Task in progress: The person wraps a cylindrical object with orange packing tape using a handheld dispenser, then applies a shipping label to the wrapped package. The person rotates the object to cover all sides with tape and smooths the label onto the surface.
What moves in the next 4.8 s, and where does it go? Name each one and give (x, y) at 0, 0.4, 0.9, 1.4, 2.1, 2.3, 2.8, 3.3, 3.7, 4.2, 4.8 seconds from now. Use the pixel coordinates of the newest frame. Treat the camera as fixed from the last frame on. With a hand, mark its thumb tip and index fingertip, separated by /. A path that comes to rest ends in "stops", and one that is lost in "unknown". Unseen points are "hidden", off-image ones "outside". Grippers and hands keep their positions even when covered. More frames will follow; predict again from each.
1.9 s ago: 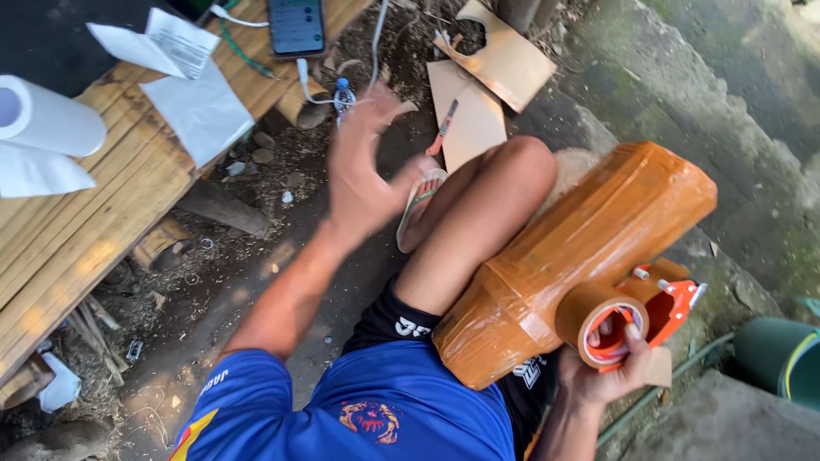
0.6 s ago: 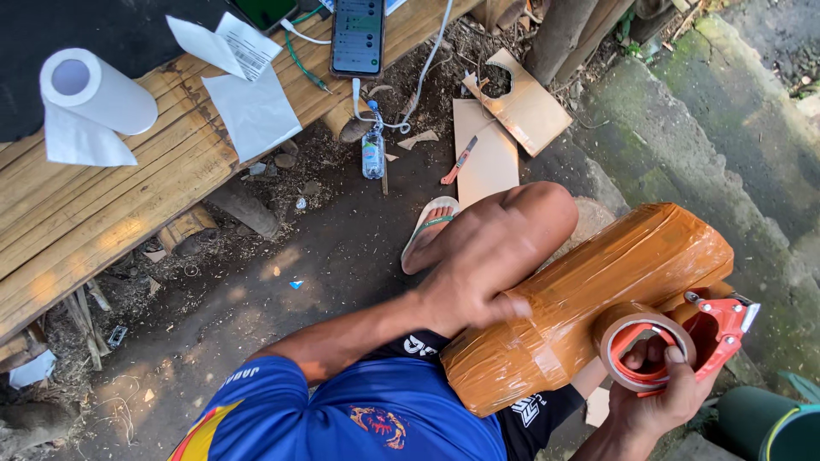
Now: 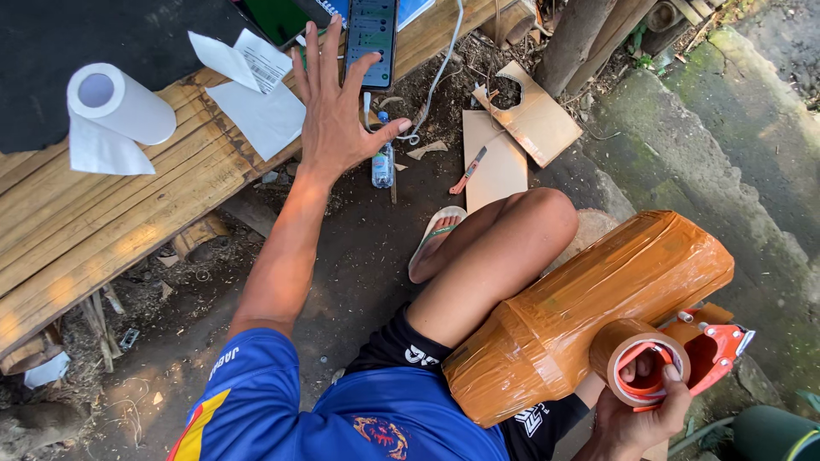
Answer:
cylindrical package wrapped in orange tape: (587, 307) (587, 307) (587, 307) (584, 314) (556, 309) (559, 317) (548, 322) (616, 322) (613, 299) (618, 314) (594, 313)
orange handheld tape dispenser: (669, 359) (674, 363) (670, 364) (654, 359) (631, 330) (740, 288) (606, 403) (653, 402) (650, 394) (694, 438) (728, 381)
left hand: (414, 124)/(378, 60) (417, 130)/(382, 79) (446, 269)/(448, 228) (528, 403)/(566, 306) (506, 387)/(543, 295) (510, 385)/(543, 289) (513, 323)/(529, 279) (569, 382)/(578, 279) (549, 405)/(584, 307) (552, 419)/(602, 328) (542, 411)/(560, 309)
right hand: (669, 377)/(656, 358) (672, 380)/(655, 361) (674, 380)/(655, 359) (655, 375)/(693, 331) (642, 348)/(664, 310) (744, 301)/(789, 286) (615, 422)/(618, 392) (655, 417)/(659, 369) (645, 407)/(650, 367) (681, 439)/(755, 427) (713, 379)/(796, 393)

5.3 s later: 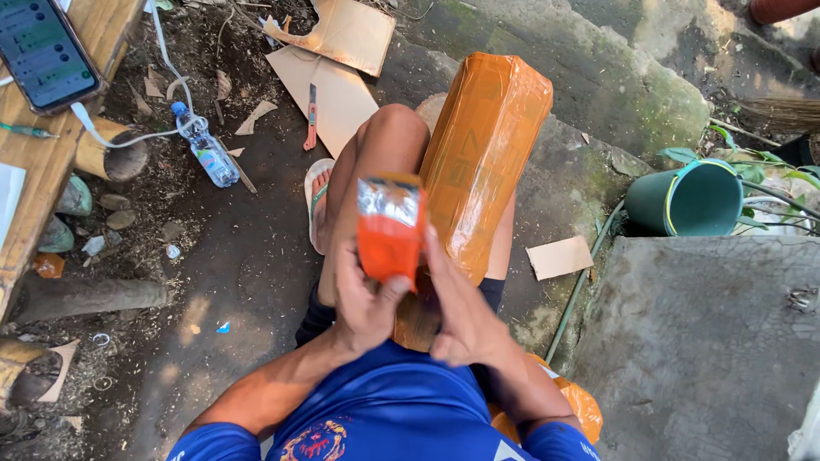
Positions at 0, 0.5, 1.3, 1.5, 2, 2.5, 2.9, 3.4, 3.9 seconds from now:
cylindrical package wrapped in orange tape: (471, 195) (449, 207) (452, 201) (447, 203) (439, 213) stops
orange handheld tape dispenser: (389, 230) (364, 232) (374, 228) (368, 231) (413, 75) (439, 73) (467, 73) (457, 94) (463, 74)
left hand: (403, 281)/(380, 234) (364, 258)/(354, 236) (368, 253)/(340, 210) (347, 241)/(345, 200) (398, 65)/(398, 33) (423, 43)/(426, 22) (465, 59)/(447, 12) (440, 108)/(427, 67) (456, 64)/(445, 23)
right hand: (419, 327)/(438, 233) (483, 78)/(508, 85) (483, 77)/(518, 79) (467, 80)/(500, 84) (507, 67)/(505, 89) (494, 73)/(493, 92) stops

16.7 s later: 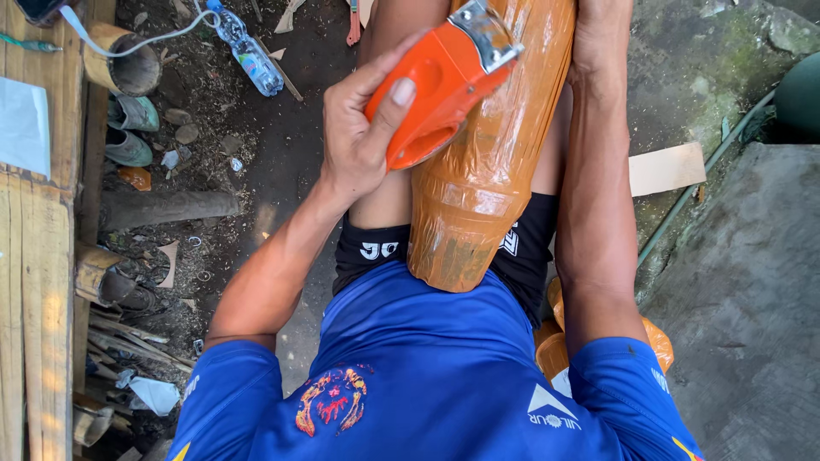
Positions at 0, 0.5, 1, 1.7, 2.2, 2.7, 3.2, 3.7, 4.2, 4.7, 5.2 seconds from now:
cylindrical package wrapped in orange tape: (493, 134) (497, 133) (489, 137) (497, 117) (503, 105) (532, 93) (505, 105) (496, 111) (497, 111) (505, 116) (503, 115)
orange handheld tape dispenser: (442, 87) (457, 128) (446, 134) (469, 144) (461, 123) (369, 132) (425, 128) outside (442, 12) (425, 66) outside
left hand: (406, 92)/(414, 41) (424, 135)/(452, 88) (427, 135)/(458, 91) (447, 142)/(480, 98) (440, 125)/(471, 77) (327, 139)/(342, 92) (408, 142)/(402, 80) outside (433, 5)/outside (410, 55)/(403, 11) outside

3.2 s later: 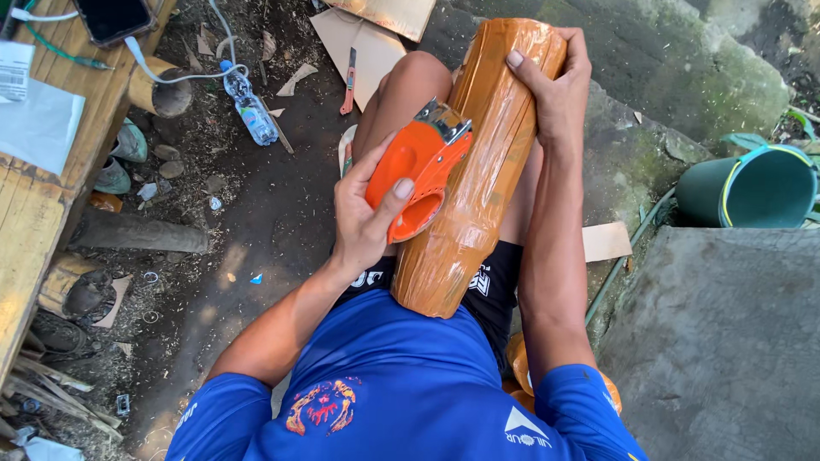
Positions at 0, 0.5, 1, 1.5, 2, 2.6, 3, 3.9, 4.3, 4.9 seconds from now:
cylindrical package wrapped in orange tape: (477, 169) (470, 173) (472, 172) (478, 177) (476, 177) (466, 178) (474, 175) (460, 175) (560, 201) (528, 213)
orange handheld tape dispenser: (418, 173) (463, 36) (437, 90) (419, 128) (476, 23) (478, 42) (410, 159) (477, 23) (441, 18) (508, 118)
left hand: (405, 181)/(400, 135) outside/(454, 13) (432, 83)/(419, 47) (410, 117)/(405, 87) outside (456, 39)/(450, 5) (417, 142)/(415, 109) (465, 12)/outside (441, 37)/outside (515, 131)/(521, 96)
right hand: (518, 57)/(543, 41) (513, 66)/(535, 51) (516, 65)/(538, 49) (521, 70)/(544, 54) (526, 66)/(546, 53) (518, 61)/(538, 49) (521, 69)/(542, 53) (541, 46)/(530, 51) (707, 178)/(705, 174) (500, 262)/(564, 264)

